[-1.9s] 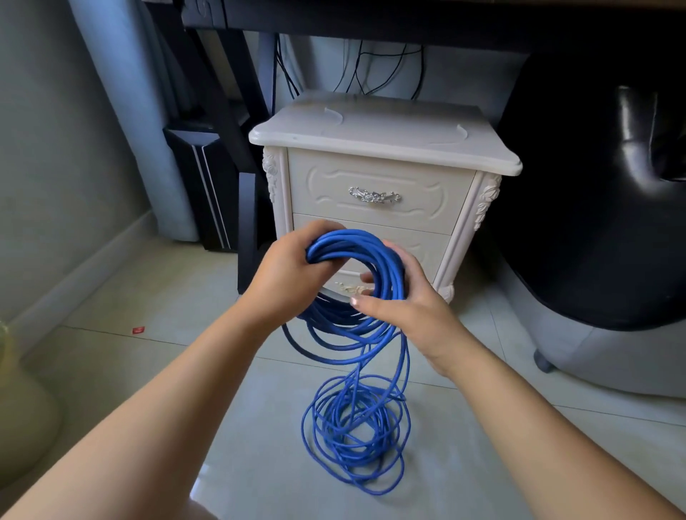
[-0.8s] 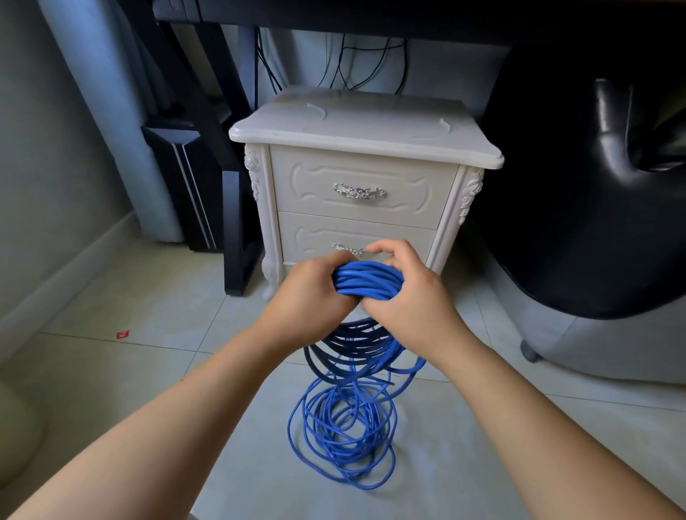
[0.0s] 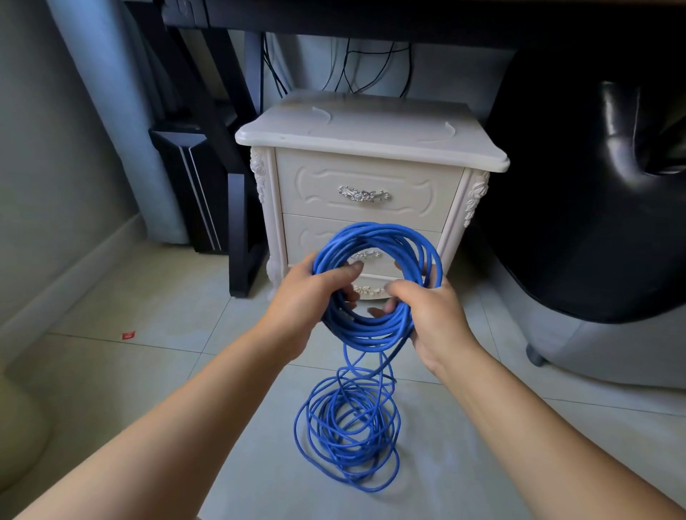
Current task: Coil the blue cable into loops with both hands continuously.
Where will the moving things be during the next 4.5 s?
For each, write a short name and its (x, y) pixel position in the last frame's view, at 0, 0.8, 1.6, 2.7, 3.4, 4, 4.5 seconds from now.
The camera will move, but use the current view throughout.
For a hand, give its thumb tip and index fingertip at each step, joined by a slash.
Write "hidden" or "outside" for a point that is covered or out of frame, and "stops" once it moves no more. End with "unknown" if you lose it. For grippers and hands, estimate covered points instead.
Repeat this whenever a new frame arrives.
blue cable: (370, 330) (362, 344) (366, 344) (367, 325) (357, 356) (356, 314) (374, 345)
left hand: (362, 270)/(350, 269) (343, 284)/(344, 266) (364, 306)/(358, 230) (360, 266)/(352, 266) (350, 293)/(347, 292) (336, 246)/(332, 243) (372, 306)/(367, 239)
right hand: (389, 289)/(396, 269) (365, 298)/(374, 264) (390, 301)/(387, 287) (386, 295)/(393, 277) (365, 305)/(370, 265) (374, 286)/(371, 254) (390, 297)/(387, 276)

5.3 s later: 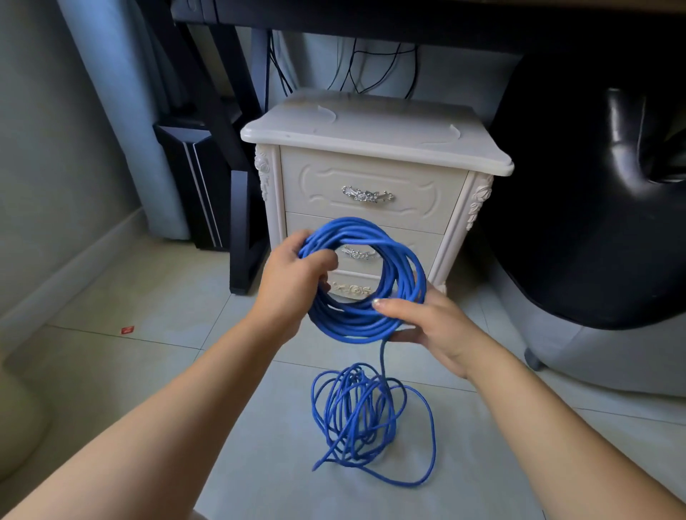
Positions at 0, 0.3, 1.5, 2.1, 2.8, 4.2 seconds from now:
blue cable: (362, 327) (372, 321) (369, 327) (358, 309) (381, 354) (385, 340)
left hand: (333, 267)/(331, 259) (345, 272)/(342, 258) (356, 264)/(349, 266) (329, 246)/(326, 250) (369, 301)/(373, 262) (370, 290)/(363, 219)
right hand: (372, 307)/(372, 283) (380, 289)/(383, 274) (380, 286)/(382, 246) (375, 296)/(389, 231) (387, 302)/(374, 275) (389, 300)/(389, 263)

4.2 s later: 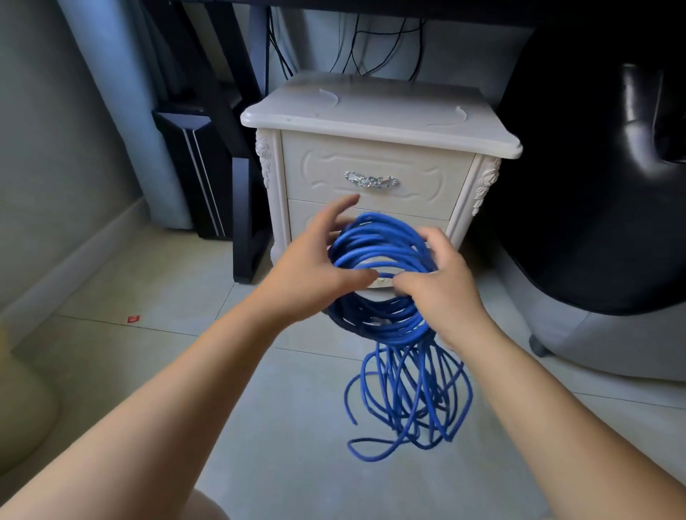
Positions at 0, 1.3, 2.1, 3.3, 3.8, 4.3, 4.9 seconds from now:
blue cable: (390, 326) (412, 289) (449, 277) (449, 272) (398, 320) (386, 336) (391, 340)
left hand: (375, 275)/(366, 203) (406, 351)/(375, 265) (370, 325)/(369, 327) (336, 296)/(335, 298) (355, 210)/(376, 229) (395, 283)/(384, 234) (391, 283)/(376, 266)
right hand: (393, 285)/(394, 248) (434, 253)/(431, 239) (456, 244)/(467, 247) (482, 256)/(500, 259) (444, 272)/(440, 257) (412, 286)/(398, 264) (397, 289)/(392, 249)

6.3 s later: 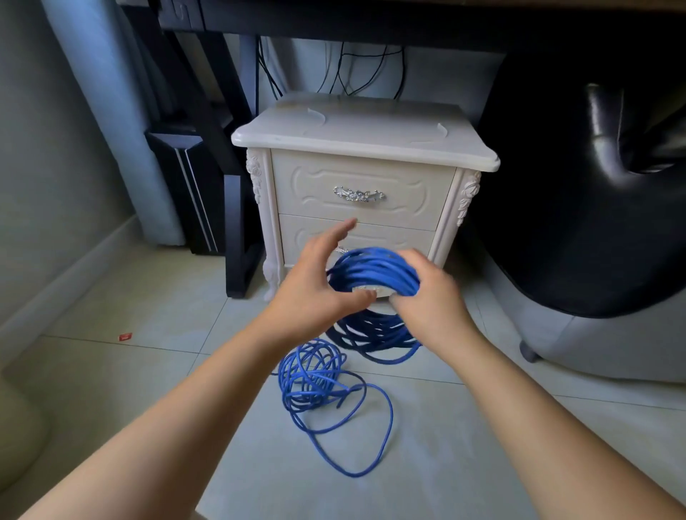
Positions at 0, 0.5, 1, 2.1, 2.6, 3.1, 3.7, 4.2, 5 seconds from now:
blue cable: (367, 330) (359, 339) (353, 320) (354, 351) (349, 331) (348, 314) (377, 329) (373, 336) (364, 306)
left hand: (370, 300)/(363, 228) (355, 281)/(343, 277) (331, 258)/(326, 257) (361, 308)/(357, 286) (333, 273)/(331, 262) (330, 265)/(324, 255) (376, 312)/(369, 225) (360, 285)/(353, 286) (344, 248)/(341, 253)
right hand: (394, 299)/(376, 268) (369, 294)/(371, 252) (367, 278)/(368, 262) (365, 310)/(371, 262) (364, 291)/(374, 271) (358, 278)/(365, 267) (395, 293)/(403, 281) (365, 295)/(375, 259) (377, 271)/(382, 259)

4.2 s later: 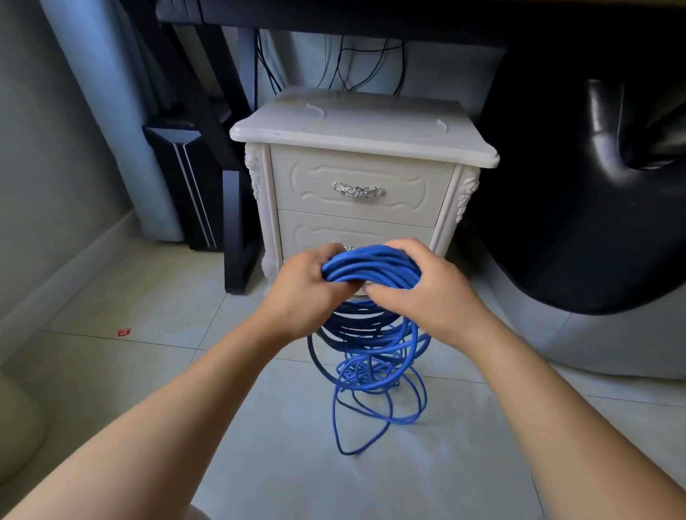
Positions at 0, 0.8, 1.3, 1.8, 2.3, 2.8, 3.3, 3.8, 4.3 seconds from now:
blue cable: (371, 330) (362, 300) (380, 310) (369, 342) (376, 309) (361, 311) (390, 316) (366, 344) (365, 332)
left hand: (358, 280)/(351, 281) (343, 242)/(339, 248) (370, 280)/(362, 268) (358, 301)/(369, 243) (352, 254)/(346, 238) (331, 247)/(328, 236) (380, 282)/(361, 231) (356, 310)/(358, 273) (331, 271)/(335, 256)
right hand: (363, 289)/(374, 254) (375, 266)/(381, 254) (392, 262)/(405, 254) (376, 292)/(368, 256) (379, 280)/(387, 226) (358, 289)/(381, 238) (412, 269)/(413, 250) (378, 296)/(360, 261) (366, 288)/(371, 273)

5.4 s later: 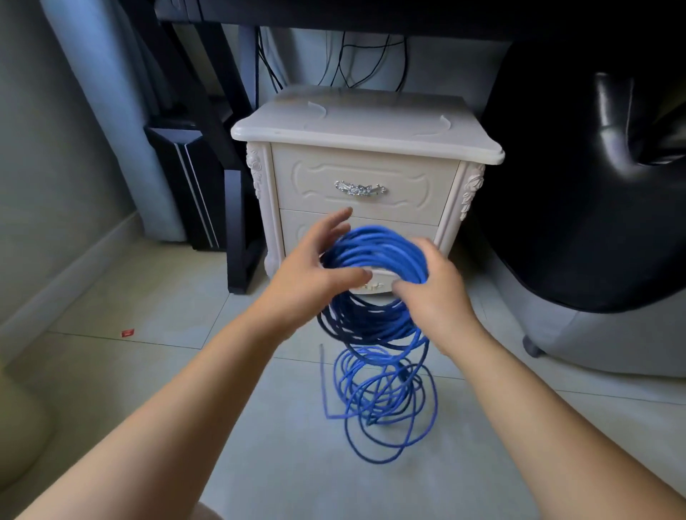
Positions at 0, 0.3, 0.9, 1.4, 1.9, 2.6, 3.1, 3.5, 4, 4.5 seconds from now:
blue cable: (375, 324) (366, 337) (353, 305) (384, 309) (383, 339) (384, 332) (375, 310) (396, 322) (376, 343) (355, 299)
left hand: (367, 282)/(362, 217) (357, 296)/(358, 280) (328, 259)/(322, 251) (371, 279)/(356, 251) (367, 314)/(371, 249) (335, 274)/(341, 261) (337, 273)/(342, 260) (373, 279)/(343, 209) (347, 295)/(347, 287) (311, 254)/(313, 250)
right hand: (393, 289)/(383, 254) (376, 298)/(363, 258) (357, 280)/(357, 268) (396, 276)/(408, 250) (399, 307)/(373, 269) (388, 292)/(382, 259) (381, 267)/(385, 253) (409, 280)/(405, 253) (370, 296)/(373, 261) (360, 281)/(367, 251)

